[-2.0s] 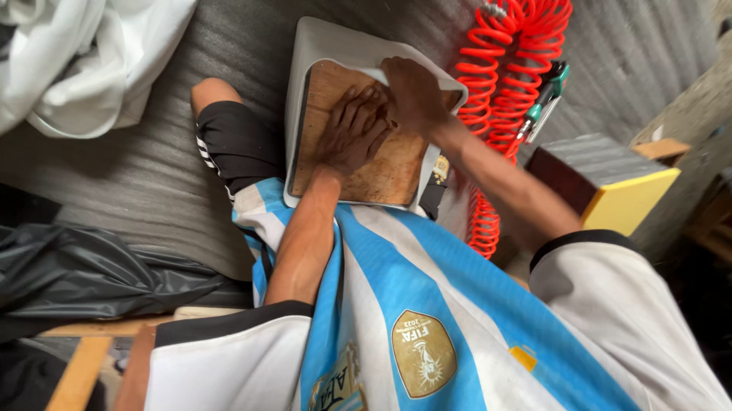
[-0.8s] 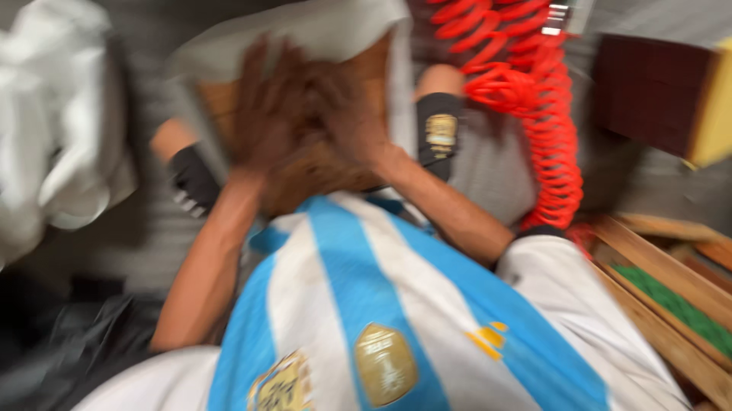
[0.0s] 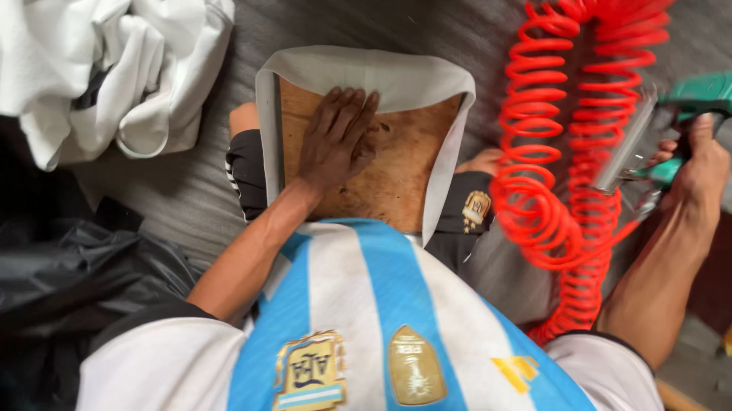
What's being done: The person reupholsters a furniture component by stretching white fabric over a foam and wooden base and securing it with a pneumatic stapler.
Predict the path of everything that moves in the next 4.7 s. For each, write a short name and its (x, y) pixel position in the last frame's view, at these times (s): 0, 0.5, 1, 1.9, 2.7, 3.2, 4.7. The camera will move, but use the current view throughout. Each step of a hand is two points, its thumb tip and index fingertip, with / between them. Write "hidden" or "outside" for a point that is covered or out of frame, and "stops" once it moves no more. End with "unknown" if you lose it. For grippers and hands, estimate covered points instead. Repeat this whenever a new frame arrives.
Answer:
wooden box stool with white fabric cover: (364, 143) (348, 146) (344, 142) (370, 132) (365, 129) (361, 134) (366, 152)
green pneumatic stapler: (675, 128) (388, 109) (370, 113) (555, 121) stops
red coiled air hose: (572, 160) (483, 150) (458, 155) (533, 185) stops
left hand: (363, 144)/(373, 99) (366, 136)/(362, 94) (365, 143)/(360, 107) (283, 146)/(283, 119) (297, 162)/(291, 126) (370, 131)/(361, 93) (392, 158)/(387, 142)
right hand: (672, 99)/(661, 97) (379, 127)/(381, 139) (362, 122)/(368, 131) (436, 172)/(432, 150) (437, 154)/(453, 135) (379, 47)/(376, 25) (369, 99)/(369, 68)

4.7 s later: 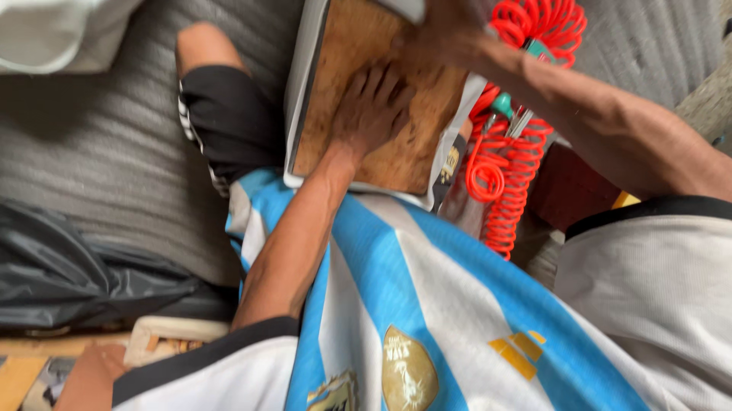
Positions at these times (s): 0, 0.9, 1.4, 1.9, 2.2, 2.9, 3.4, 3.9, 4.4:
wooden box stool with white fabric cover: (380, 97) (393, 99) (403, 93) (402, 82) (398, 87) (389, 90) (405, 107) (371, 81) (389, 81)
green pneumatic stapler: (517, 89) (517, 89) (517, 89) (533, 78) (580, 96) (465, 64) (532, 25) (517, 29) (517, 29)
red coiled air hose: (512, 131) (512, 131) (512, 131) (520, 130) (559, 158) (552, 139) (563, 76) (525, 120) (525, 120)
left hand: (406, 108)/(405, 89) (431, 52)/(423, 27) (428, 81)/(448, 28) (424, 73)/(438, 24) (425, 74)/(435, 25) (420, 84)/(422, 42) (315, 97)/(262, 44) (424, 23)/(446, 7) (302, 65)/(298, 52)
right hand: (396, 36)/outside (391, 65)/(411, 36) (474, 117)/(481, 103) (539, 59)/(546, 71) (600, 110)/(561, 113) (480, 56)/(457, 77) (516, 34)/(531, 22) (388, 162)/(375, 161) outside

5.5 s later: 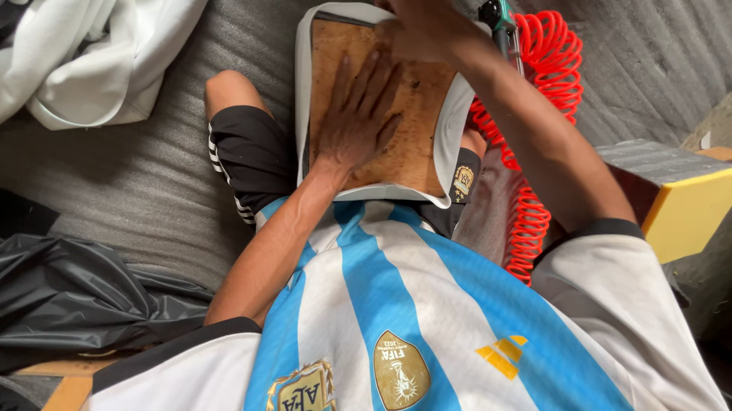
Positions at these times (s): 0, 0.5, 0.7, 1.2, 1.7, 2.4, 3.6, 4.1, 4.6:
wooden box stool with white fabric cover: (383, 105) (383, 104) (384, 112) (385, 110) (377, 111) (375, 118) (378, 127) (384, 111) (385, 112)
red coiled air hose: (535, 120) (535, 120) (535, 120) (535, 120) (535, 120) (535, 120) (535, 120) (535, 120) (540, 106)
left hand: (402, 114)/(398, 66) (397, 117)/(400, 73) (401, 130)/(406, 87) (404, 125)/(406, 82) (401, 132)/(404, 89) (401, 131)/(401, 85) (423, 68)/(410, 51) (413, 114)/(417, 61) (409, 103)/(411, 57)
right hand: (377, 30)/(376, 5) (386, 36)/(394, 25) (399, 72)/(400, 48) (404, 27)/(416, 27) (388, 64)/(388, 38) (396, 57)/(415, 46) (367, 93)/(383, 65) (417, 130)/(422, 104) (481, 26)/(499, 22)

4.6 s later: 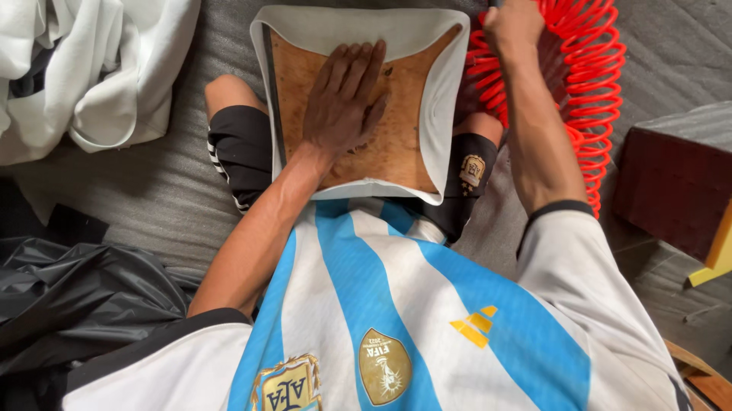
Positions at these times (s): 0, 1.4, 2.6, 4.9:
wooden box stool with white fabric cover: (360, 103) (362, 87) (340, 115) (355, 109)
green pneumatic stapler: (498, 14) (391, 56) (485, 13) hidden
red coiled air hose: (566, 86) (524, 117) (545, 114) (545, 114)
left hand: (387, 91)/(379, 44) (388, 89)/(378, 60) (416, 34)/outside (388, 119)/(382, 81)
right hand: (488, 7)/outside (374, 45)/(387, 73) (413, 161)/(413, 149) unknown

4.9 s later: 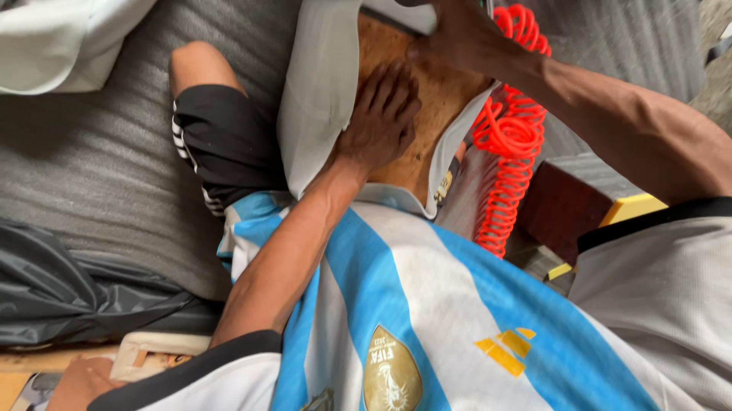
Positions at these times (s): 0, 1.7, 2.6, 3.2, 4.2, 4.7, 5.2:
wooden box stool with white fabric cover: (377, 103) (414, 101) (399, 113) (390, 107) (402, 111) (349, 115) (427, 100)
green pneumatic stapler: hidden hidden (580, 72) (485, 117) (562, 81) (549, 61) (549, 61)
red coiled air hose: (509, 131) hidden (515, 148) (532, 158) (511, 183) (546, 213) (546, 213)
left hand: (410, 119)/(413, 81) (429, 100)/(442, 57) (422, 105)/(432, 60) (418, 106)/(420, 80) (420, 100)/(429, 62) outside (271, 23)/outside

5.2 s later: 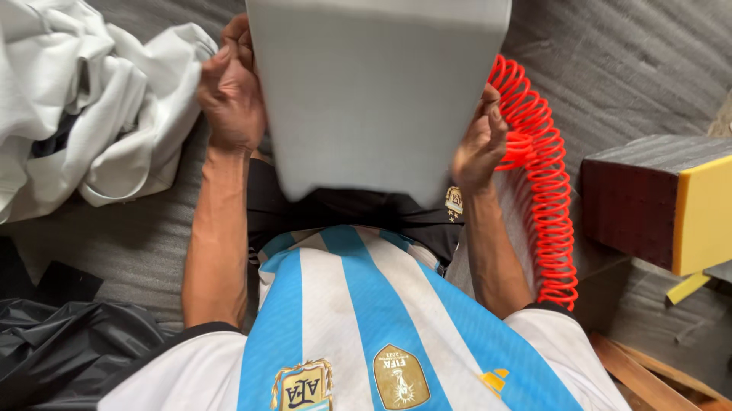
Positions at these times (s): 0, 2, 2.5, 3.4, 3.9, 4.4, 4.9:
wooden box stool with white fabric cover: (372, 97) (370, 89) (373, 95) (386, 54) (371, 32) (374, 77) (374, 116)
left hand: (213, 73)/(250, 29) (398, 121)/(406, 68) (335, 93)/(330, 52) (282, 65)/(285, 42) (270, 69)/(272, 39) outside (306, 62)/(322, 34)
right hand: (492, 113)/(474, 96) (417, 122)/(442, 96) (429, 108)/(431, 93) (295, 179)/(288, 133) (246, 26)/outside (460, 24)/(441, 19) (432, 118)/(417, 111)

